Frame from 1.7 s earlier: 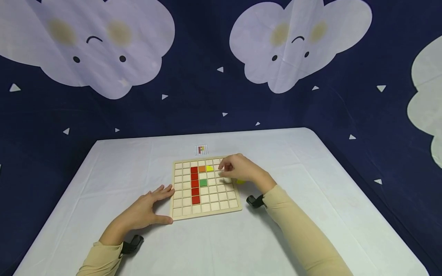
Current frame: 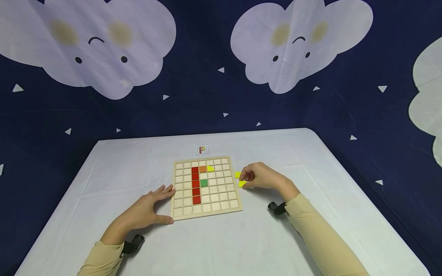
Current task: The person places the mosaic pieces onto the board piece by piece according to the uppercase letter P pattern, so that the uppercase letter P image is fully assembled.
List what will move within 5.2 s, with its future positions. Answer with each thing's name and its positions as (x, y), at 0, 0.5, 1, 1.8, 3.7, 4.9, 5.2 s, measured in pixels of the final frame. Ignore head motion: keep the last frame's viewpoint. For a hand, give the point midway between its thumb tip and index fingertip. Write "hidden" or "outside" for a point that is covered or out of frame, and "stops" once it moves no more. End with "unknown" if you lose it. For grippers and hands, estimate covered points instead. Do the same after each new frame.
yellow quarter-circle tile: (242, 184) (243, 184) (242, 184) (238, 180) (212, 182) stops
right hand: (244, 186) (243, 186) (243, 186) (239, 182) (213, 183) stops

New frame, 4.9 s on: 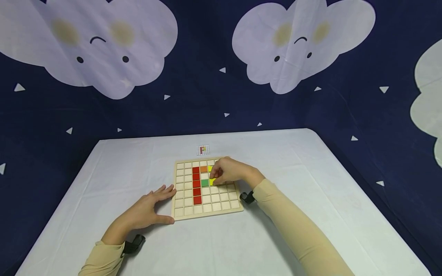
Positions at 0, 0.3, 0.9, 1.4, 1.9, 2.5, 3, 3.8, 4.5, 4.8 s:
yellow square tile: (240, 176) (240, 176) (240, 176) (240, 176) (240, 176) (240, 175) (239, 174) (235, 170) (222, 170) (220, 169)
right hand: (213, 183) (212, 183) (223, 175) (235, 171) (241, 175) (242, 177) (242, 176) (238, 172) (226, 171) (222, 171)

